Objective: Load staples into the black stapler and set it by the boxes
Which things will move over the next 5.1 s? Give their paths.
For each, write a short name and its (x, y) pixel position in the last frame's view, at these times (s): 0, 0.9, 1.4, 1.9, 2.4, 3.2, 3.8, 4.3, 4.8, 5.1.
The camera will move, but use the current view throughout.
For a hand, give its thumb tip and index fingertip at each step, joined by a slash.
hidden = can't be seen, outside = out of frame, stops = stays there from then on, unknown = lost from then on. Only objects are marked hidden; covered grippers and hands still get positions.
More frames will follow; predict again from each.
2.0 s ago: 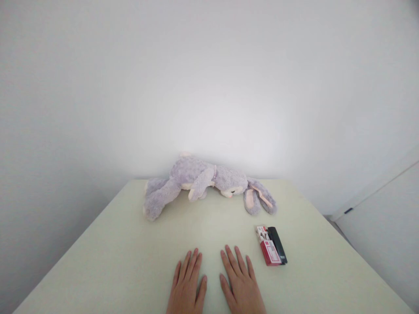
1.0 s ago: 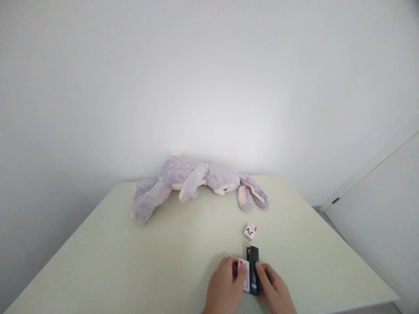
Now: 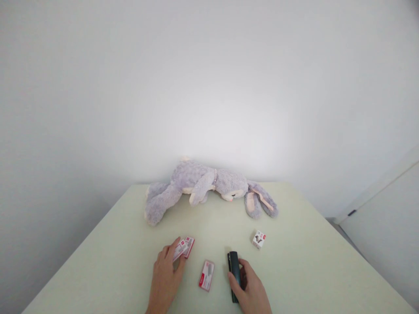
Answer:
black stapler: (234, 276) (225, 264) (222, 257) (232, 257) (232, 257) (232, 257) (232, 257) (232, 257) (222, 256) (216, 255)
red and white staple box with staple picture: (207, 275) (207, 275) (207, 275) (213, 290) (222, 284) (209, 286) (205, 286) (219, 281) stops
red-bordered staple box: (179, 249) (174, 268) stops
left hand: (180, 256)/(181, 241) (207, 303)/(216, 272) (212, 301)/(214, 264) (199, 299)/(203, 282) (203, 294)/(207, 271) (206, 294)/(210, 266) (202, 298)/(203, 279) (218, 299)/(216, 270) (219, 293)/(214, 261) (220, 293)/(217, 264)
right hand: (231, 273)/(235, 263) (231, 269)/(223, 255) (230, 245)/(230, 244) (250, 266)/(247, 276) (232, 271)/(235, 278) (210, 261)/(210, 261) (216, 291)/(209, 292) (233, 279)/(235, 288) (230, 254)/(234, 253) (219, 261)/(220, 256)

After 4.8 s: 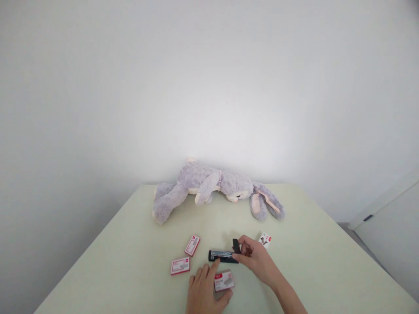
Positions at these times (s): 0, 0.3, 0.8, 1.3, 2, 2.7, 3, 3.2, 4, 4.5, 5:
black stapler: (226, 255) (220, 254) (222, 254) (222, 254) (232, 267) (232, 267) (232, 267) (230, 263) (166, 266) (162, 252) (162, 262)
red and white staple box with staple picture: (224, 280) (224, 280) (182, 281) (186, 279) (200, 274) (200, 272) (200, 272) (203, 270) hidden hidden (149, 272)
red-bordered staple box: (180, 265) (180, 265) (180, 265) (180, 271) (193, 269) (193, 269) hidden hidden hidden (138, 272) (138, 273)
red-bordered staple box: (192, 245) (192, 245) (192, 245) (192, 245) (192, 245) (192, 245) (192, 245) (192, 244) (153, 248) (146, 248) (147, 249)
small white box: (265, 240) (265, 240) (265, 240) (265, 240) (261, 241) (205, 242) (202, 250) (204, 247) (161, 250) (154, 247) (155, 248)
left hand: (224, 293)/(219, 260) (224, 292)/(221, 264) (177, 289)/(181, 271) (184, 282)/(187, 255) (202, 273)/(197, 258) (201, 271)/(197, 257) (202, 272)/(196, 250) (201, 273)/(203, 251) (157, 273)/(162, 253) (171, 273)/(169, 250) (212, 279)/(213, 256)
right hand: (234, 253)/(238, 252) (224, 260)/(225, 255) (226, 260)/(227, 255) (227, 262)/(228, 255) (253, 242)/(256, 241) (203, 240)/(210, 236) (210, 240)/(211, 232) (227, 251)/(228, 247) (163, 271)/(164, 261) (210, 266)/(208, 250) (231, 279)/(230, 255)

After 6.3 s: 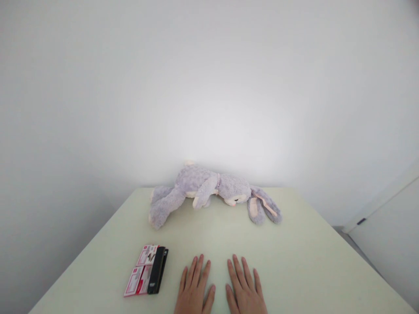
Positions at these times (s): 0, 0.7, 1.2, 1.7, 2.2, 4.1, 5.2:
black stapler: (158, 270) (158, 270) (158, 269) (199, 256) (217, 256) (227, 253) (227, 253)
red and white staple box with staple picture: (145, 279) (145, 279) (145, 279) (145, 279) (145, 279) (213, 293) (221, 289)
right hand: (229, 285)/(229, 262) (230, 285)/(229, 261) (159, 271)/(171, 242) (206, 263)/(193, 246) (207, 255)/(206, 251) (224, 288)/(224, 299) (230, 283)/(227, 287)

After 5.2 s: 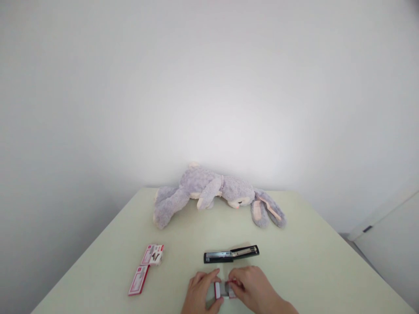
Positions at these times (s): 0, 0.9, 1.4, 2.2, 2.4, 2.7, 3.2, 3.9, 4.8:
black stapler: (230, 255) (230, 255) (236, 265) (236, 264) (236, 266) (236, 266) (222, 268) (225, 257) (227, 276)
left hand: (218, 302)/(220, 271) (209, 263)/(207, 246) (219, 281)/(219, 270) (220, 281)/(218, 270) (220, 280)/(218, 269) (221, 280)/(218, 269) (221, 278)/(218, 270) (238, 304)/(249, 303) (219, 308)/(220, 264)
right hand: (234, 284)/(231, 288) (232, 288)/(224, 281) (224, 268)/(220, 272) (231, 270)/(228, 273) (222, 283)/(218, 274) (247, 272)/(246, 271) (228, 270)/(227, 266) (227, 262)/(227, 256) (228, 275)/(224, 269)

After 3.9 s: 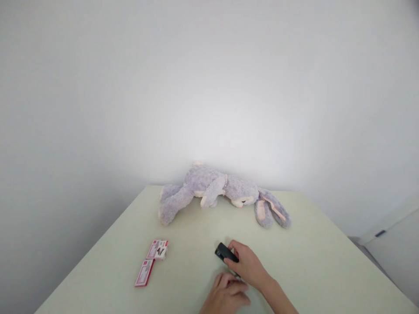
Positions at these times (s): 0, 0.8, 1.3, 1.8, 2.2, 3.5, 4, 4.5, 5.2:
black stapler: (227, 256) (229, 274) (230, 274) (230, 274) (231, 276) (230, 275) (230, 277) (230, 277) (246, 277)
red-bordered staple box: (144, 272) (144, 272) (147, 274) (201, 285) (222, 285) hidden hidden hidden hidden
red-bordered staple box: (153, 249) (153, 249) (153, 249) (153, 249) (153, 249) hidden (221, 286) (221, 286) (238, 284)
small white box: (161, 249) (161, 249) (161, 249) (161, 249) (161, 249) (161, 249) (163, 248) (210, 258) (233, 259)
left hand: (240, 303)/(251, 302) (221, 306)/(222, 263) (155, 272)/(152, 261) (197, 303)/(207, 273) (225, 304)/(230, 278) unknown
right hand: (230, 260)/(230, 255) (230, 273)/(227, 268) (231, 273)/(228, 267) (231, 274)/(227, 268) (230, 275)/(226, 269) (230, 274)/(226, 269) (229, 299)/(238, 267) (228, 299)/(237, 265) (248, 305)/(244, 274)

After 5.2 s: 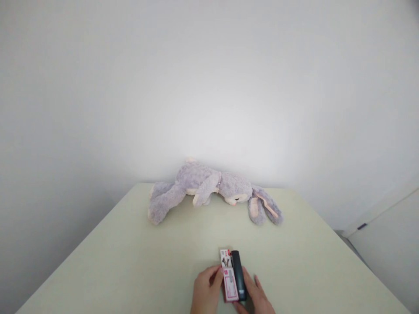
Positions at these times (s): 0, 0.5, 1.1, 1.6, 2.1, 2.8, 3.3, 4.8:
black stapler: (238, 275) (284, 262) stops
red-bordered staple box: (230, 283) (278, 269) stops
small white box: (226, 258) (268, 248) stops
left hand: (225, 268)/(228, 268) (267, 254)/(269, 257) (201, 286)/(204, 265) stops
right hand: (240, 302)/(236, 272) (291, 287)/(289, 260) (227, 289)/(223, 265) stops

